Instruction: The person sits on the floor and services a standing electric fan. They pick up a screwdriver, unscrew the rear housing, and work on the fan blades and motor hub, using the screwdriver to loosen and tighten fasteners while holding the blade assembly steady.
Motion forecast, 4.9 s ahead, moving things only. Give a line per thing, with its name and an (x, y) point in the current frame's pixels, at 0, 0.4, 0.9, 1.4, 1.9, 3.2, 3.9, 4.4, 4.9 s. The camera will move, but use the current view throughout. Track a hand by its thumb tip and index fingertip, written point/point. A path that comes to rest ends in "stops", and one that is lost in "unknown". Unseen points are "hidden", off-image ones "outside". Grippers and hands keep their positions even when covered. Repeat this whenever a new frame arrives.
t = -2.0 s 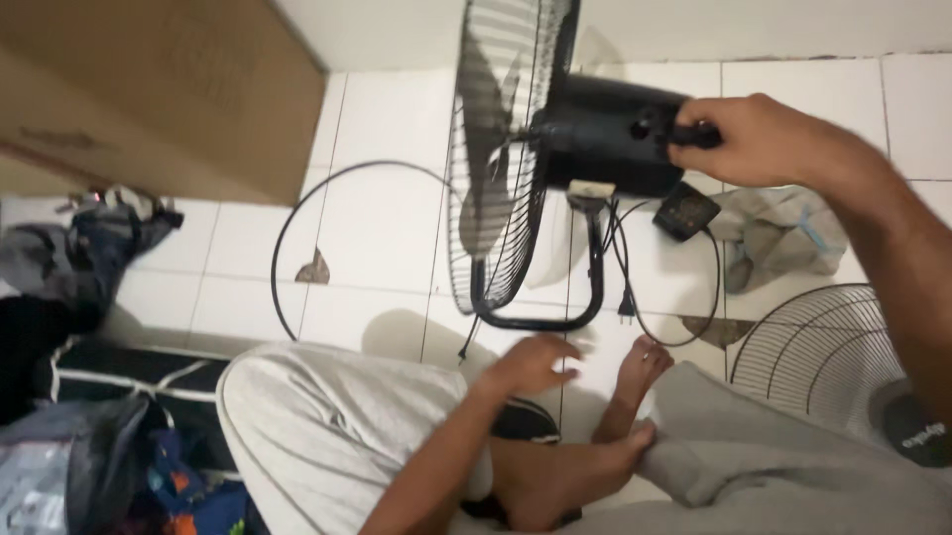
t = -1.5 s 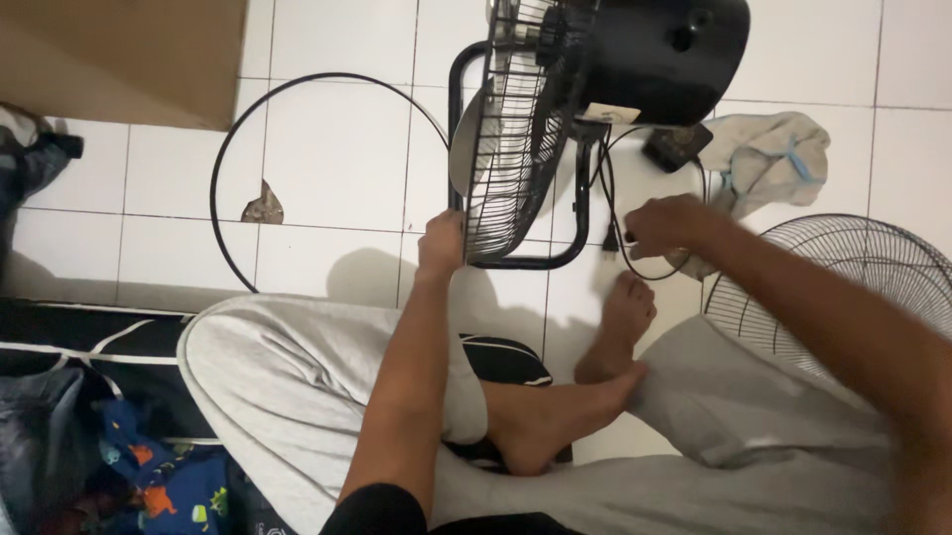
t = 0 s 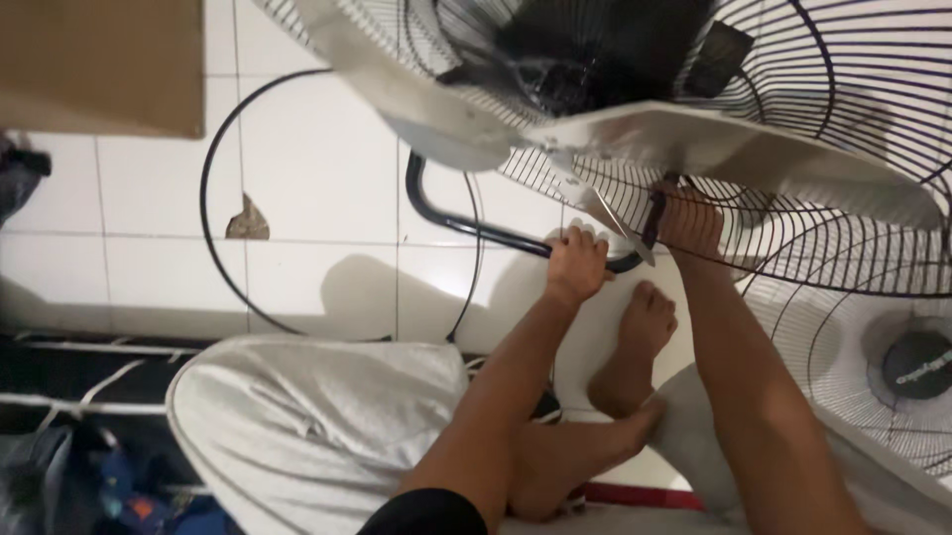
black electric fan with metal blades: (595, 104) (582, 72) (613, 81) (590, 167) (590, 167) (595, 134) (585, 150) (594, 143) (526, 184)
black-handled screwdriver: hidden (663, 194) (763, 248) (850, 255) (704, 244) (615, 258) (602, 278) stops
left hand: (616, 280)/(595, 245) (513, 241)/(496, 218) (524, 257)/(518, 233) (603, 255)/(609, 221) (604, 223)/(625, 186) (620, 198)/(646, 183) (601, 220)/(621, 200) (599, 215)/(620, 202) (591, 211)/(611, 207)
right hand: (653, 185)/(667, 174) (638, 204)/(647, 182) (744, 240)/(752, 236) (898, 262)/(871, 242) (722, 281)/(737, 249) (615, 279)/(611, 252) (601, 301)/(609, 266) (599, 337)/(615, 275) (596, 328)/(598, 282)

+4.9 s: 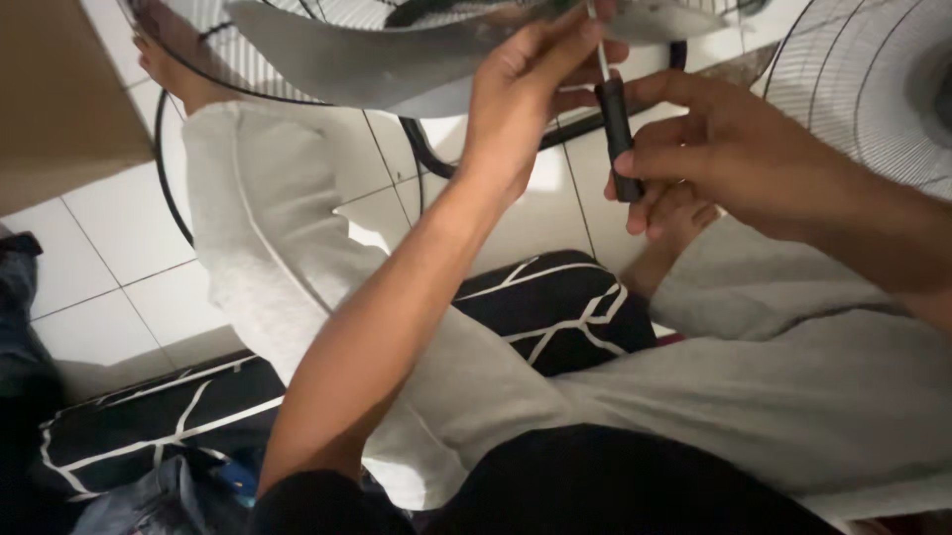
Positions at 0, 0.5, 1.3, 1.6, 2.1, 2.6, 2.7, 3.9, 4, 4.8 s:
black electric fan with metal blades: (498, 37) outside outside outside stops
left hand: (579, 34)/(599, 24) (587, 43)/(606, 28) (590, 27)/(605, 19) (588, 34)/(593, 20) (586, 34)/(586, 21) (586, 30)/(593, 16) (586, 28)/(595, 15) (591, 32)/outside (595, 30)/outside (583, 20)/(600, 5)
right hand: (627, 160)/(611, 116) (640, 155)/(616, 123) (632, 138)/(599, 101) (620, 149)/(599, 115) (626, 141)/(607, 105) (635, 140)/(620, 87) (638, 138)/(618, 85) (621, 152)/(621, 79) (628, 148)/(622, 74) (632, 146)/(612, 73)

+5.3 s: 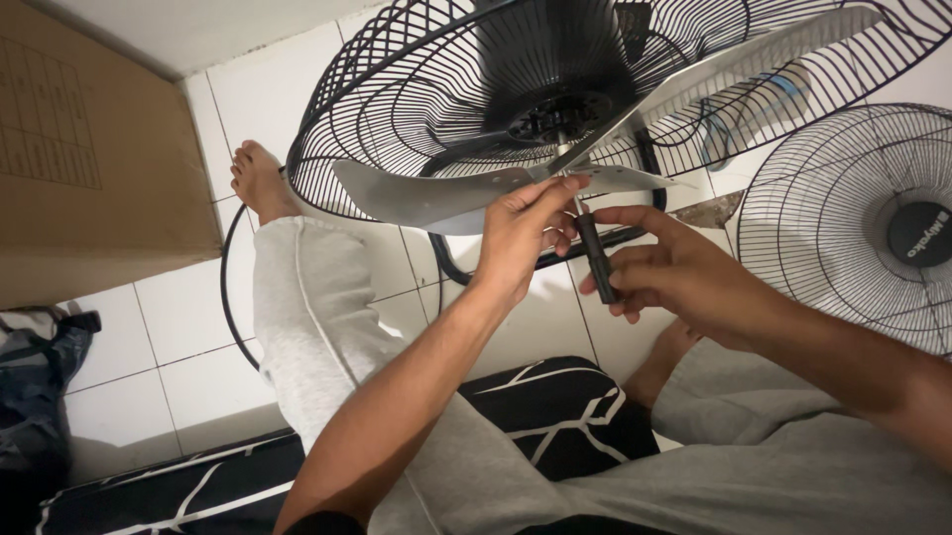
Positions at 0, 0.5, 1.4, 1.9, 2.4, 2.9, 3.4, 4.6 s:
black-handled screwdriver: (591, 241) (593, 236) (595, 237) (593, 238) (596, 236) (595, 238) (594, 237) (615, 264)
left hand: (569, 185)/(585, 184) (568, 182)/(584, 178) (575, 183)/(589, 170) (573, 183)/(590, 169) (575, 183)/(591, 176) (577, 179)/(589, 173) (575, 184)/(586, 170) (600, 207)/(606, 187)
right hand: (611, 277)/(596, 224) (604, 277)/(587, 241) (608, 273)/(596, 229) (607, 273)/(597, 229) (611, 261)/(598, 229) (605, 270)/(603, 225) (611, 271)/(601, 218) (620, 294)/(602, 230)

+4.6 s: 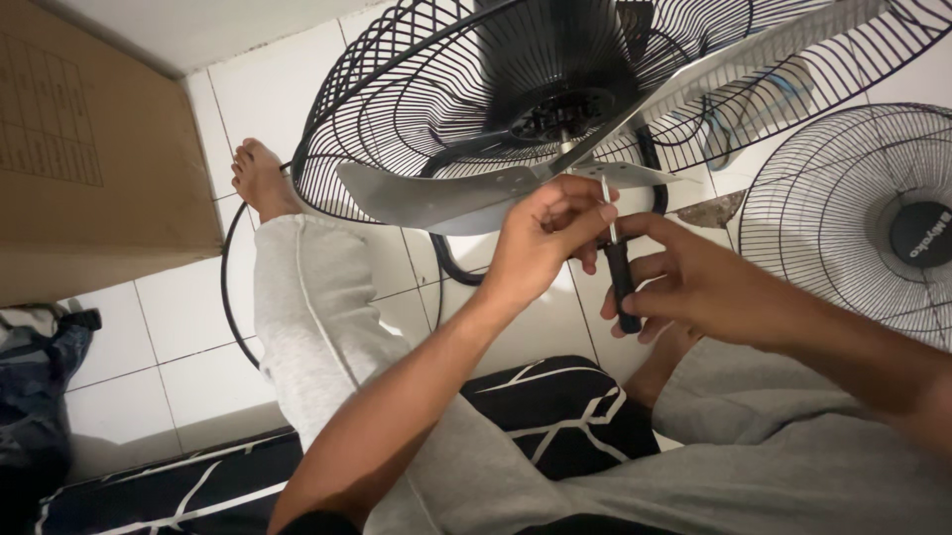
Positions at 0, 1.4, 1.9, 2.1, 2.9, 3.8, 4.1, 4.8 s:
black-handled screwdriver: (617, 265) (620, 230) (632, 223) (638, 216) (637, 225) (628, 233) (634, 233) (640, 228)
left hand: (602, 207)/(608, 187) (601, 186)/(602, 146) (598, 190)/(593, 153) (593, 237)/(572, 237) (508, 208)/(538, 159) (559, 207)/(560, 173) (577, 185)/(569, 157) (579, 162)/(559, 133)
right hand: (622, 294)/(604, 230) (631, 272)/(623, 210) (644, 272)/(623, 206) (651, 258)/(625, 191) (628, 206)/(585, 196) (630, 219)/(589, 196) (623, 216)/(594, 190) (627, 204)/(592, 183)

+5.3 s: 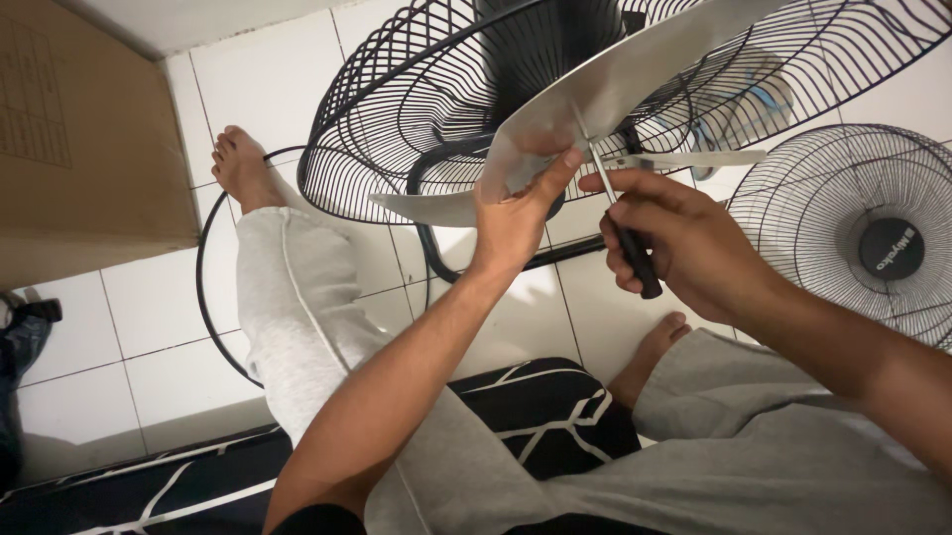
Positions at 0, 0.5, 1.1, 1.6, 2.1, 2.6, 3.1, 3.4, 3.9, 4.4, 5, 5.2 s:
black-handled screwdriver: (623, 230) (629, 230) (660, 214) (653, 310) (780, 216) (649, 234) (651, 238) (660, 238) (729, 211) (663, 148) (669, 148) (662, 155)
left hand: (571, 158)/(558, 141) (571, 159)/(562, 143) (540, 203)/(516, 181) (609, 327)/(594, 315) (575, 275)/(591, 261) (609, 212)/(610, 200) (626, 238)/(628, 213) (604, 231)/(620, 202) (556, 264)/(517, 246) (547, 163)/(539, 128) (567, 151)/(560, 138) (576, 155)/(563, 131)
right hand: (620, 212)/(592, 190) (614, 203)/(590, 187) (656, 240)/(637, 201) (648, 334)/(625, 293) (729, 254)/(700, 194) (666, 284)/(645, 230) (668, 281)/(655, 215) (667, 275)/(664, 220) (692, 231)/(676, 189) (652, 156)/(623, 127) (637, 154)/(630, 124) (626, 157)/(628, 125)

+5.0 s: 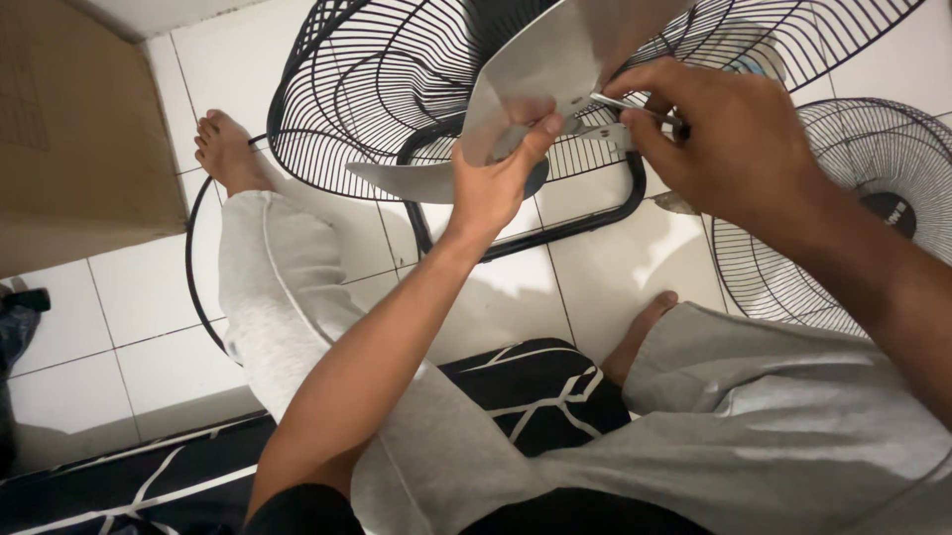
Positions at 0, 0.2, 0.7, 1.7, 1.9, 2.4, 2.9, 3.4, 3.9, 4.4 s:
left hand: (553, 123)/(546, 111) (562, 126)/(548, 102) (562, 121)/(553, 100) (568, 119)/(558, 101) stops
right hand: (622, 123)/(616, 92) (612, 127)/(614, 94) (611, 130)/(621, 75) (621, 122)/(633, 86) (613, 129)/(624, 90) (616, 128)/(634, 86) (623, 120)/(629, 93) (612, 127)/(621, 93) (616, 121)/(639, 86) (622, 123)/(651, 101)

